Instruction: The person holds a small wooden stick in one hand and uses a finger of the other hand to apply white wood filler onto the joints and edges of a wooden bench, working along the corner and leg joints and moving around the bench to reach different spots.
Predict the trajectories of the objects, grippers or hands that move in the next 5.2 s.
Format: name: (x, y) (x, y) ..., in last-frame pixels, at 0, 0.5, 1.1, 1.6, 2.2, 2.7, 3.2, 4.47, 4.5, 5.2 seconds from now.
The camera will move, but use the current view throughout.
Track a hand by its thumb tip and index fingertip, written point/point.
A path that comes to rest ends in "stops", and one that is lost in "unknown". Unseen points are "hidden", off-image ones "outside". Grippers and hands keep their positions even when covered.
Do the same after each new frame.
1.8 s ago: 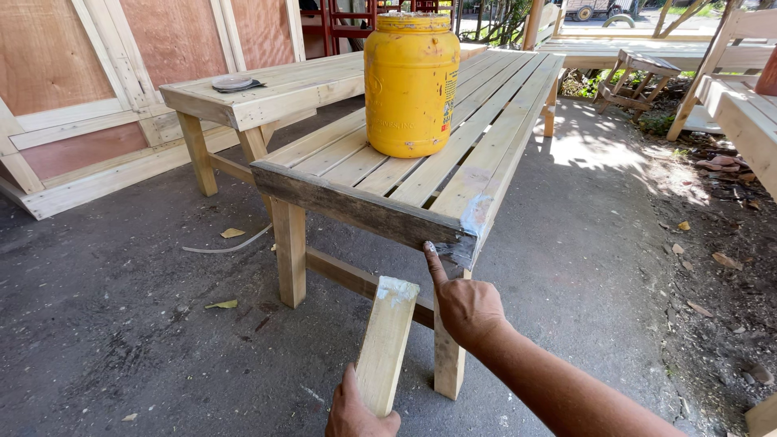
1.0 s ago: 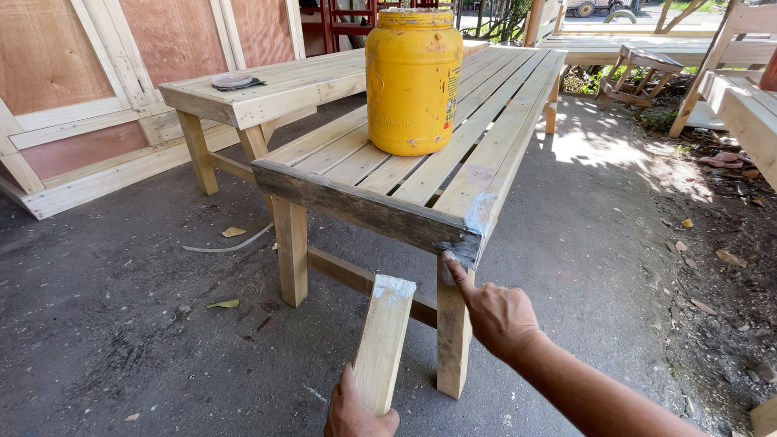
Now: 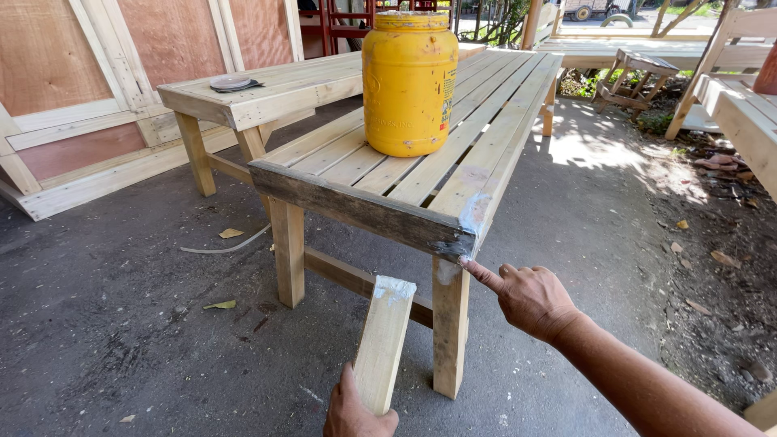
flat wooden stick with white filler on its tip: (382, 347) (379, 348) (382, 347) (382, 348) (382, 349) (383, 338) (381, 321) (400, 296) (401, 296) (387, 294)
left hand: (400, 408)/(344, 348) (396, 409)/(341, 349) (400, 409)/(344, 347) (399, 405)/(348, 343) (399, 401)/(349, 332) (409, 395)/(355, 325) (392, 385)/(343, 321) (403, 370)/(352, 306) (403, 371)/(353, 306) (390, 367)/(340, 305)
right hand: (504, 284)/(465, 255) (503, 276)/(471, 248) (506, 293)/(478, 257) (492, 293)/(492, 241) (500, 285)/(493, 239) (498, 271)/(494, 213) (523, 271)/(477, 242) (493, 275)/(453, 241) (494, 276)/(454, 245) (504, 244)/(465, 232)

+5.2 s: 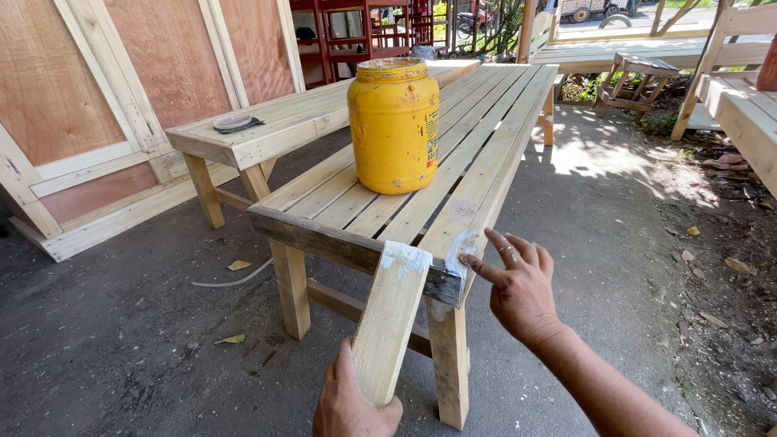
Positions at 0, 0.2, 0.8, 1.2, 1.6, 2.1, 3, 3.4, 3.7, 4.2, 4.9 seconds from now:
right hand: (501, 271)/(462, 260) (508, 257)/(471, 241) (506, 245)/(468, 236) (493, 254)/(446, 243) (492, 252)/(442, 245) (497, 252)/(459, 237) (505, 252)/(453, 229) (496, 273)/(448, 250) (503, 272)/(464, 236) (500, 287)/(497, 241) (487, 283)/(478, 237)

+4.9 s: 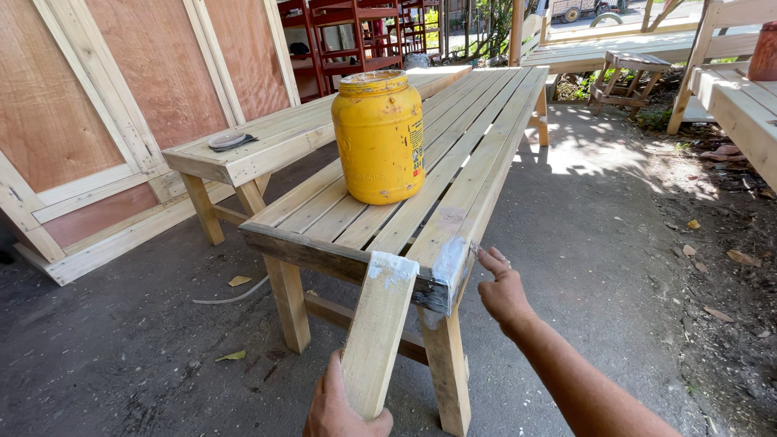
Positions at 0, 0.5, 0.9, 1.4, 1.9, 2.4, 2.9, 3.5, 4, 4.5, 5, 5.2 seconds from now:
flat wooden stick with white filler on its tip: (376, 336) (384, 330) (383, 331) (388, 335) (385, 336) (384, 319) (387, 303) (394, 348) (352, 382) (261, 335) (266, 301) (259, 286)
left hand: (383, 412)/(337, 349) (391, 404)/(346, 337) (391, 406)/(346, 344) (395, 407)/(350, 346) (392, 406)/(349, 342) (389, 391)/(341, 325) (394, 377)/(342, 318) outside/(343, 366) outside/(285, 409) outside/(195, 353) (204, 372)/(207, 309) (193, 345)/(206, 298)
right hand: (483, 289)/(472, 242) (480, 317)/(462, 273) (475, 288)/(474, 243) (491, 304)/(467, 255) (493, 311)/(458, 263) (508, 270)/(468, 239) (523, 261)/(468, 242) (518, 341)/(453, 341) (442, 302)/(361, 282) (395, 276)/(329, 248) (426, 269)/(388, 258) (400, 276)/(378, 270)

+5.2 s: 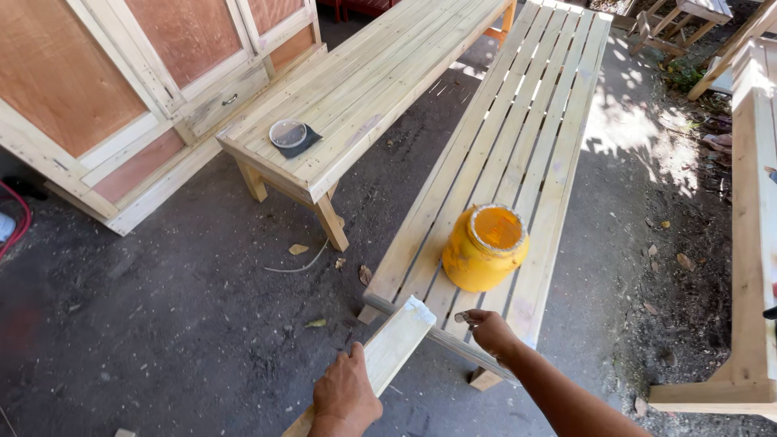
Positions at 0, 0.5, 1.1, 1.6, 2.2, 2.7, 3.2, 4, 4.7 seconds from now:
flat wooden stick with white filler on its tip: (391, 347) (351, 308) (369, 284) (353, 279) (348, 271) (344, 276) (340, 283) stops
left hand: (369, 397)/(354, 351) (316, 342)/(316, 303) (335, 303)/(347, 270) (312, 292)/(333, 264) (307, 290)/(328, 253) (300, 297)/(323, 258) (295, 305)/(321, 265) (296, 307)/(319, 268) (295, 300)/(317, 262)
right hand: (474, 330)/(453, 312) (438, 326)/(433, 306) (427, 335)/(426, 319) (376, 359)/(390, 346) (378, 359)/(398, 343) (380, 372)/(407, 355) (390, 382)/(402, 352) (388, 382)/(403, 361) (389, 380)/(400, 361)

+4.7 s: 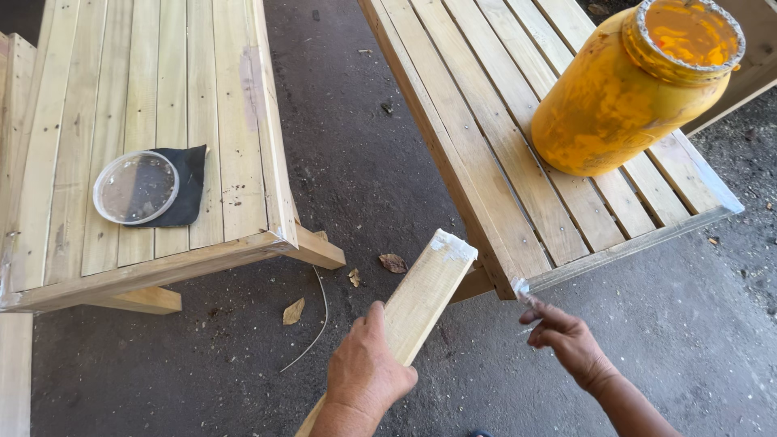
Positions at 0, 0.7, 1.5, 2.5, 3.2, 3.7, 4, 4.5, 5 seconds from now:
flat wooden stick with white filler on its tip: (420, 300) (431, 277) (428, 280) (458, 240) (469, 249) (483, 248) (483, 248) (483, 247) (476, 242)
left hand: (410, 375)/(371, 305) (420, 351)/(382, 283) (392, 343)/(385, 271) (424, 284)/(427, 221) (444, 302)/(435, 236) (460, 299)/(452, 233) (456, 300)/(452, 236) (457, 298)/(449, 235) (455, 293)/(443, 231)
right hand: (538, 331)/(522, 304) (532, 334)/(516, 323) (525, 347)/(507, 317) (516, 325)/(543, 294) (520, 291)/(556, 267) (531, 289)/(570, 259) (580, 301)/(558, 264) (594, 297)/(539, 262) (578, 306)/(530, 276)

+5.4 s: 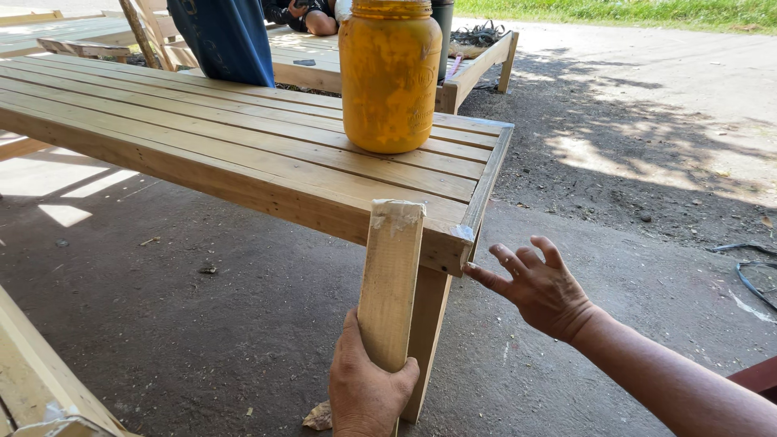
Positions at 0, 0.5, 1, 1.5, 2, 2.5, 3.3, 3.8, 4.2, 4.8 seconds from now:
left hand: (416, 359)/(352, 308) (413, 354)/(349, 301) (404, 356)/(346, 303) (401, 352)/(345, 299) (407, 353)/(348, 300) (403, 349)/(343, 299) (405, 356)/(348, 304) (403, 357)/(347, 304) (406, 354)/(348, 300) (409, 353)/(351, 300)
right hand: (514, 271)/(464, 267) (506, 264)/(457, 268) (501, 266)/(455, 255) (502, 252)/(452, 245) (493, 274)/(450, 269) (475, 292)/(445, 252) (497, 255)/(459, 243) (505, 240)/(461, 223) (504, 244)/(459, 226) (494, 244)/(454, 208)

